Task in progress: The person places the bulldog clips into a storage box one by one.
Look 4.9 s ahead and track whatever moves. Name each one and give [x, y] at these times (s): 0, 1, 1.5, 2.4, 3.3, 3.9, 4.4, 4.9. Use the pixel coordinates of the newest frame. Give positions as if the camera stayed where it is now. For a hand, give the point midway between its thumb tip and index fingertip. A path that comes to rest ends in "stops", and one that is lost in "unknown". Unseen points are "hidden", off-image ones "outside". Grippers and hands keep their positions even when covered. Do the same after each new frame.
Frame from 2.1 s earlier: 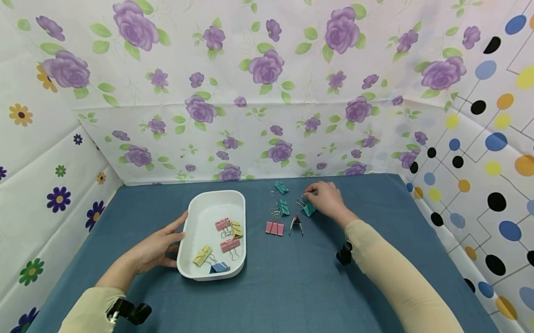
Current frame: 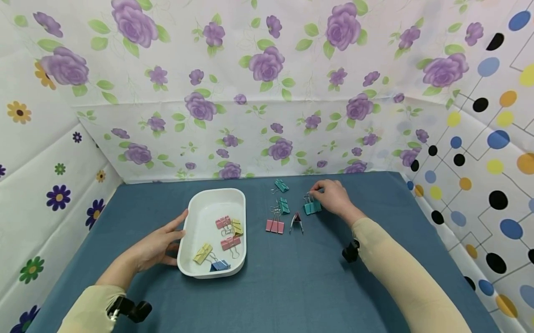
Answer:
large teal bulldog clip: [312, 206] [317, 199] [317, 190] [312, 180] [303, 175] [289, 175] [278, 176] [269, 177]
right hand: [306, 192] [315, 189] [316, 182] [312, 173] [303, 169] [290, 167] [279, 169] [271, 170]

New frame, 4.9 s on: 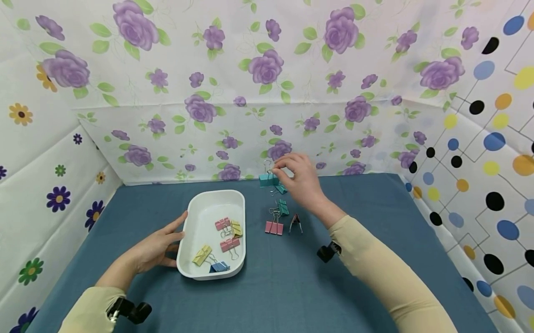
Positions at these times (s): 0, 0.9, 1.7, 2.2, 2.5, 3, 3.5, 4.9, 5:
large teal bulldog clip: [269, 179] [256, 180] [245, 184] [239, 186] [235, 187] [228, 190] [224, 193] [230, 216] [230, 216]
right hand: [270, 171] [257, 173] [246, 175] [239, 177] [235, 178] [226, 180] [221, 183] [237, 172] [239, 171]

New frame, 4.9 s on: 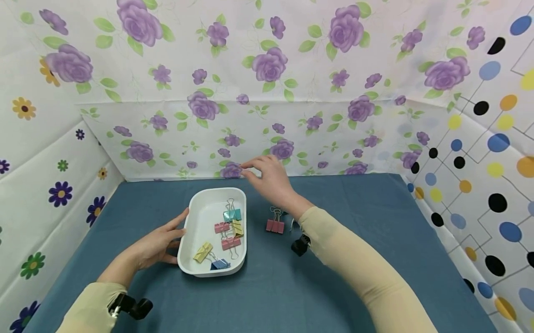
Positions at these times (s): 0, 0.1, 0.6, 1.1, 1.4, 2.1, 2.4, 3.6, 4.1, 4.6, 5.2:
right hand: [239, 170] [242, 169] [253, 167] [265, 168] [273, 169] [290, 180] [293, 185] [294, 209] [295, 216] stops

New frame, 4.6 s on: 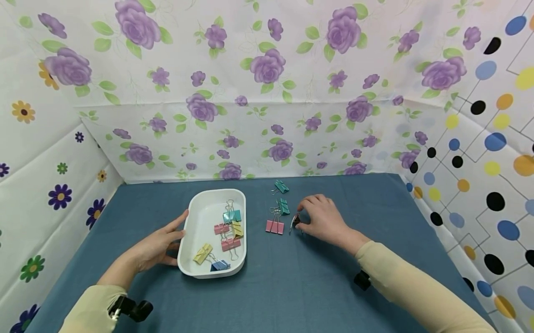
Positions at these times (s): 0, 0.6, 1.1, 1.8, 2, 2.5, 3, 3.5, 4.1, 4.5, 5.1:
pink bulldog clip: [295, 220] [295, 220] [295, 220] [296, 218] [297, 217] [297, 215] [299, 212] [301, 206] [302, 199] [301, 195] [293, 190]
right hand: [294, 218] [294, 218] [294, 218] [294, 217] [294, 217] [294, 216] [296, 213] [298, 207] [301, 197] [300, 195] [292, 191]

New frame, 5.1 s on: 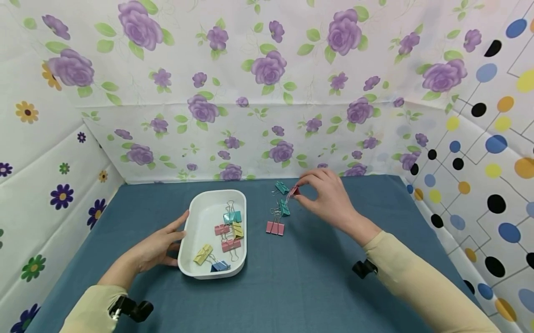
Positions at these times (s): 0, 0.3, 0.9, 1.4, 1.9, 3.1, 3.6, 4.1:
pink bulldog clip: [294, 191] [288, 189] [274, 188] [264, 191] [256, 193] [238, 197] [230, 200] [223, 205]
right hand: [292, 192] [287, 190] [274, 190] [264, 192] [256, 193] [237, 199] [231, 202] [223, 205]

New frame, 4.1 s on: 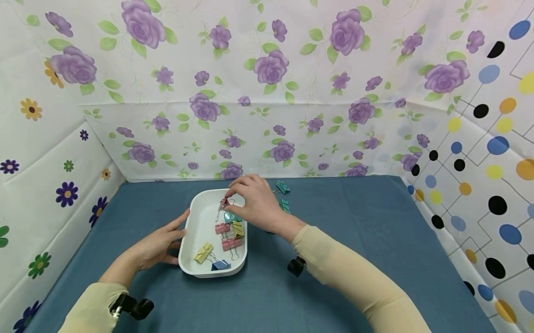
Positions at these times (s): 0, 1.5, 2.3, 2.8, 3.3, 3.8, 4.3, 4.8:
pink bulldog clip: [224, 203] [221, 243] stops
right hand: [224, 204] [221, 208] [235, 199] [248, 194] [262, 186] [270, 187] [279, 188] [281, 197]

